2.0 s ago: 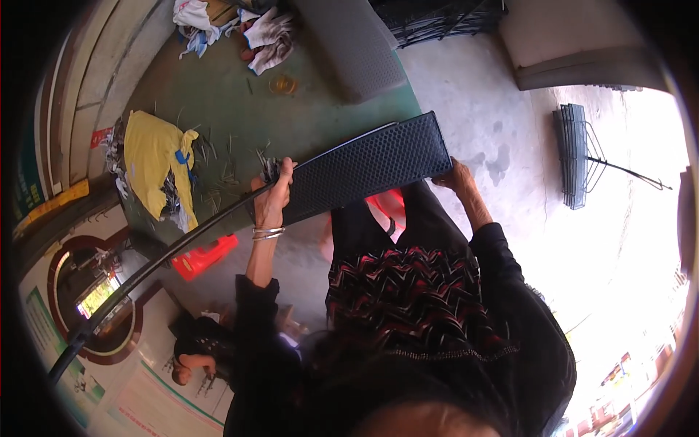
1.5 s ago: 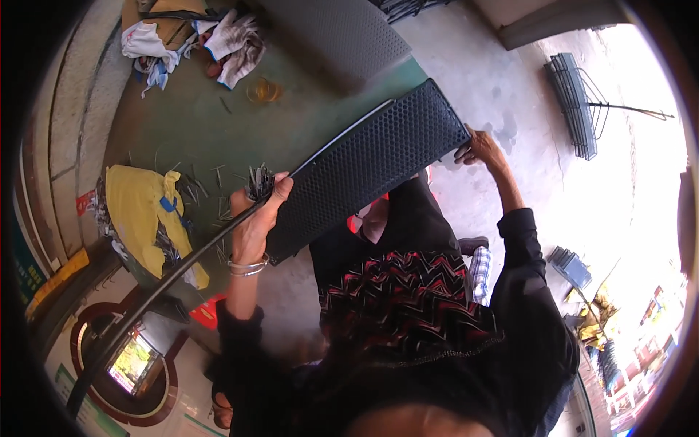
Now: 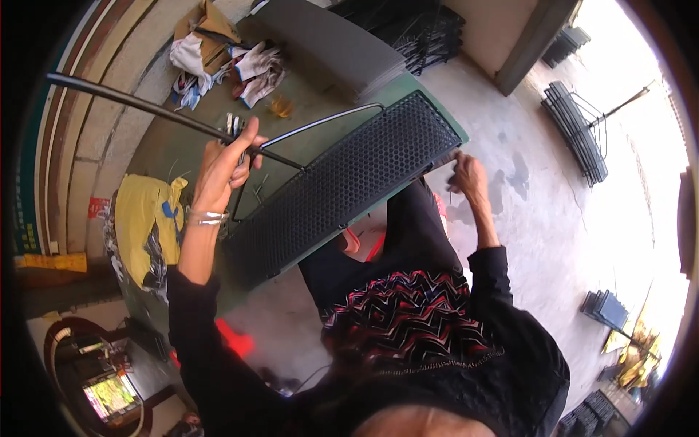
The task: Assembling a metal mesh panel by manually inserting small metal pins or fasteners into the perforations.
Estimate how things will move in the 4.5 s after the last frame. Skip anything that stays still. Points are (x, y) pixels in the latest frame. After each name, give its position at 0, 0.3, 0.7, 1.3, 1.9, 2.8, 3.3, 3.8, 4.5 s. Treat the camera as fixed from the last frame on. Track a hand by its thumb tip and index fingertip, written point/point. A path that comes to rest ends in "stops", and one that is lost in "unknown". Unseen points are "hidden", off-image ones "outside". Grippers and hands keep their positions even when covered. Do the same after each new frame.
bundle of small metal pins: (235, 129) (239, 140) (190, 255) (236, 261) (209, 280) (366, 198) (375, 182) (391, 192) (385, 188)
left hand: (255, 119)/(262, 141) (263, 140)/(259, 156) (202, 241)/(208, 255) (245, 259)/(247, 264) (218, 263)/(223, 270) (383, 189)/(393, 189) (396, 169)/(402, 174) (402, 181)/(415, 181) (398, 178)/(404, 185)
right hand: (464, 151)/(458, 165) (461, 107)/(466, 111) (437, 96)/(451, 101) (439, 86)/(454, 94) (435, 100)/(440, 98) (394, 181)/(393, 181) (410, 153)/(409, 156) (434, 81)/(437, 79) (424, 85)/(427, 83)

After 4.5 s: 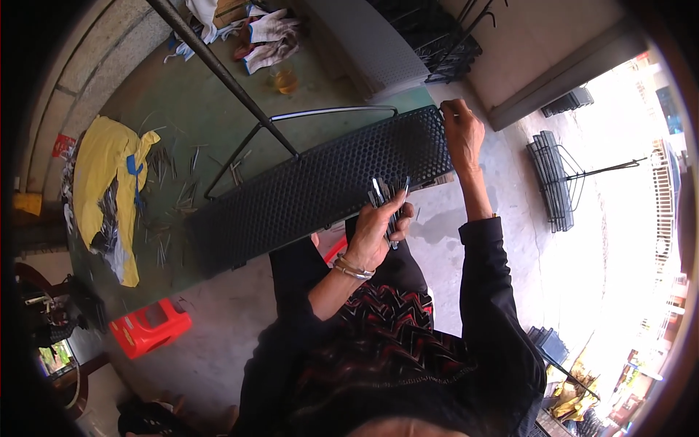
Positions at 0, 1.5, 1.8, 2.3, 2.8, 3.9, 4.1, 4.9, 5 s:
bundle of small metal pins: (386, 199) (401, 201) (397, 200) (389, 193) (390, 193) (399, 202) (397, 200) (396, 197) (392, 197)
left hand: (403, 193)/(405, 200) (412, 191)/(423, 191) (412, 193)/(420, 195) (408, 188)/(412, 194) (410, 188)/(417, 193) (414, 198)/(418, 200) (413, 197)/(418, 202) (413, 193)/(420, 196) (412, 193)/(419, 195)
right hand: (447, 107)/(449, 106) (454, 106)/(454, 103) (453, 105)/(455, 101) (431, 148)/(432, 146) (421, 179)/(421, 180) (454, 108)/(456, 106) (447, 110)/(449, 106) (439, 123)/(442, 116) (429, 151)/(429, 147)

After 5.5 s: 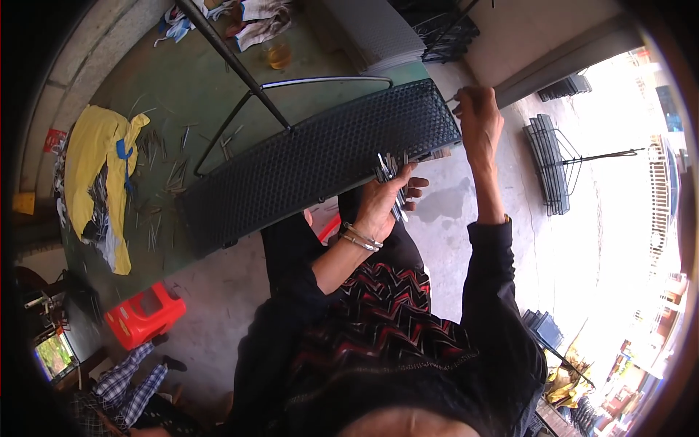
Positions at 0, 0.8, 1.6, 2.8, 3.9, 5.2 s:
right hand: (462, 94)/(464, 94) (443, 89)/(450, 86) (418, 154)/(420, 158) (437, 86)/(442, 82) (420, 157)/(421, 160) (447, 98)/(448, 93)

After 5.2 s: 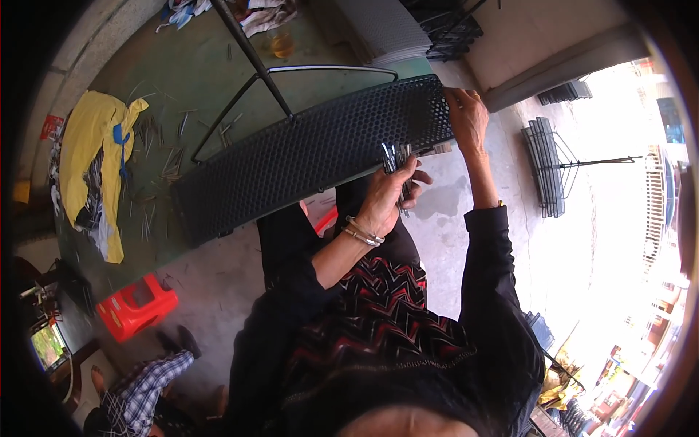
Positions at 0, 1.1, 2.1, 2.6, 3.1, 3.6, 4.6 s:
left hand: (414, 158)/(418, 163) (412, 157)/(414, 160) (413, 160)/(417, 163) (411, 159)/(416, 156) (406, 159)/(414, 157) (400, 153)/(409, 154) (408, 161)/(416, 164)
right hand: (449, 94)/(450, 89) (419, 147)/(418, 148) (432, 79)/(434, 74) (417, 147)/(415, 149) (414, 151)/(416, 155) (424, 159)/(418, 151) (462, 103)/(459, 100)

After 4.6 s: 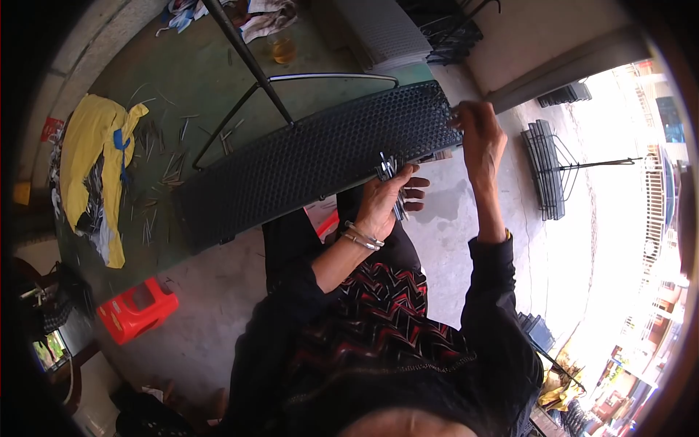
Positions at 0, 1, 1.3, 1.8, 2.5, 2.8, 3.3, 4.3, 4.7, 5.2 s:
right hand: (463, 110)/(461, 107) (433, 127)/(432, 123) (439, 141)/(434, 140) (463, 96)/(463, 92) (426, 154)/(424, 148) (473, 109)/(471, 104) (450, 119)/(450, 113) (425, 158)/(424, 161) (442, 119)/(440, 119) (447, 82)/(451, 83)

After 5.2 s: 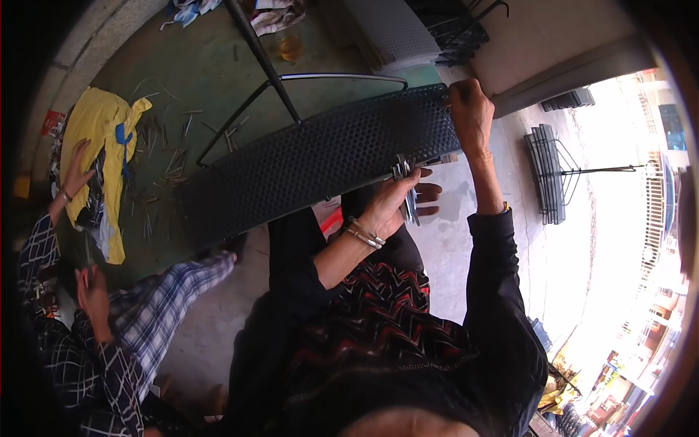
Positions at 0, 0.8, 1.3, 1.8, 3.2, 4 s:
bundle of small metal pins: (405, 180) (404, 180) (398, 181) (399, 172) (436, 243) (436, 254)
left hand: (421, 168)/(431, 174) (421, 175)/(429, 184) (416, 175)/(426, 184) (418, 164)/(420, 173) (456, 248)/(455, 250) (455, 264)/(453, 263)
right hand: (457, 87)/(460, 87) (442, 89)/(446, 84) (446, 89)/(452, 88) (441, 88)/(447, 87) (328, 138)/(333, 127) (325, 158)/(330, 145)

